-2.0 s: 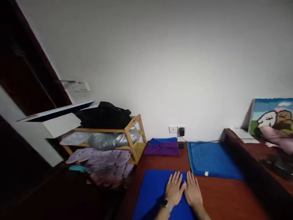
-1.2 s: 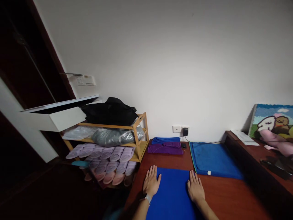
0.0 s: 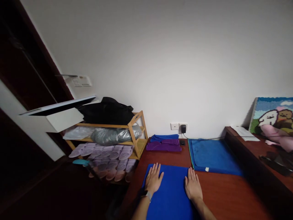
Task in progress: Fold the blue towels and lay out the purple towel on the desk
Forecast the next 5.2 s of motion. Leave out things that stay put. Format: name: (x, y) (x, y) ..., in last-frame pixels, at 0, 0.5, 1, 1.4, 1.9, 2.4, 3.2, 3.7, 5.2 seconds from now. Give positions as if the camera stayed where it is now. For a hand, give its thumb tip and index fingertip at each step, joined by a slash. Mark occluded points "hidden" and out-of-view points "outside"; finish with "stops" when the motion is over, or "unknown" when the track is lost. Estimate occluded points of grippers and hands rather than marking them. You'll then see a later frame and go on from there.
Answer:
left hand: (163, 172)/(160, 164) (159, 172)/(155, 163) (173, 173)/(171, 163) (175, 182)/(173, 171) (158, 182)/(155, 172) (170, 182)/(169, 169) (156, 191)/(153, 177) (155, 188)/(152, 175) (165, 200)/(164, 185)
right hand: (186, 177)/(189, 169) (186, 177)/(189, 169) (187, 176)/(189, 168) (187, 177)/(189, 168) (188, 180)/(190, 170) (188, 188)/(190, 177) (188, 189)/(190, 179) (188, 195)/(190, 184) (189, 212)/(191, 196)

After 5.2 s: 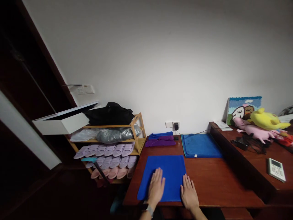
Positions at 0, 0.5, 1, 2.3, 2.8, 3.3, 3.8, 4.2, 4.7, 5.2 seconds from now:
left hand: (163, 179)/(162, 169) (155, 184)/(152, 174) (152, 186)/(148, 176) (152, 187)/(149, 176) (151, 188)/(149, 177) (171, 167)/(171, 160) (161, 159)/(159, 154) (153, 159)/(150, 154) (178, 164)/(178, 157) (156, 165)/(152, 159)
right hand: (181, 185)/(183, 176) (182, 185)/(183, 175) (183, 194)/(185, 183) (182, 196)/(182, 185) (179, 161)/(180, 155) (178, 163)/(180, 157) (178, 163)/(180, 157) (178, 162)/(180, 156) (178, 165)/(179, 158) (178, 162)/(181, 156)

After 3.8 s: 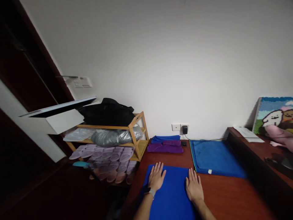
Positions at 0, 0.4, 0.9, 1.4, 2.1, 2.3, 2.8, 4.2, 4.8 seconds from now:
left hand: (165, 171)/(163, 163) (155, 170)/(152, 162) (188, 182)/(187, 171) (159, 179)/(154, 169) (158, 177)/(154, 168) (176, 181)/(174, 169) (159, 183)/(155, 172) (153, 199)/(151, 185) (166, 208)/(166, 192)
right hand: (187, 178)/(189, 170) (187, 177)/(189, 169) (187, 180)/(187, 171) (187, 178)/(190, 169) (188, 185)/(190, 175) (189, 186)/(190, 176) (188, 187)/(190, 176) (189, 201)/(191, 189) (190, 214)/(192, 198)

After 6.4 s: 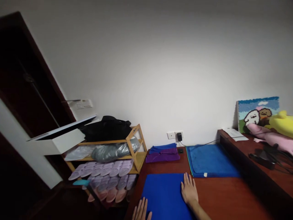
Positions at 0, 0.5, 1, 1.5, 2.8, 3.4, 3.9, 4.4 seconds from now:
right hand: (182, 181)/(184, 173) (183, 184)/(184, 175) (183, 182)/(185, 174) (182, 187)/(185, 178) (186, 197)/(188, 186) (187, 205)/(187, 192) (187, 204)/(188, 191) (186, 214)/(187, 199)

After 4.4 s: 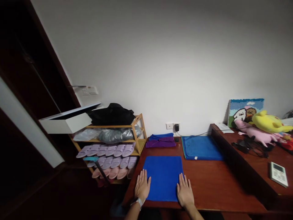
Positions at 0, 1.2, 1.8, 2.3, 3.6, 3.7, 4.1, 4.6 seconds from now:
left hand: (151, 177)/(148, 169) (145, 184)/(142, 175) (146, 182)/(144, 174) (174, 172)/(174, 164) (170, 163)/(169, 156) (175, 163)/(176, 156) (156, 163)/(154, 157) (153, 163)/(150, 158)
right hand: (177, 184)/(179, 175) (178, 183)/(180, 174) (177, 170)/(179, 163) (177, 172)/(178, 164) (176, 163)/(178, 157) stops

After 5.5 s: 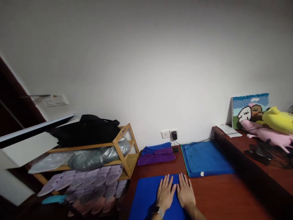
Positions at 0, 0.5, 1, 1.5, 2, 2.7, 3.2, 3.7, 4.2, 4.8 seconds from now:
left hand: (173, 185)/(172, 175) (145, 185)/(140, 178) (145, 185)/(140, 178) (179, 195)/(178, 183) (144, 203)/(139, 192) (164, 200)/(160, 187) (148, 213)/(145, 199) (142, 217)/(137, 202) (174, 218)/(173, 200) outside/(139, 211)
right hand: (178, 185)/(179, 175) (178, 185)/(180, 175) (178, 190)/(180, 179) (179, 192)/(179, 181) (179, 191)/(181, 180) (180, 208)/(181, 193) (181, 209)/(182, 194) outside/(185, 204) outside/(184, 209) outside/(186, 209)

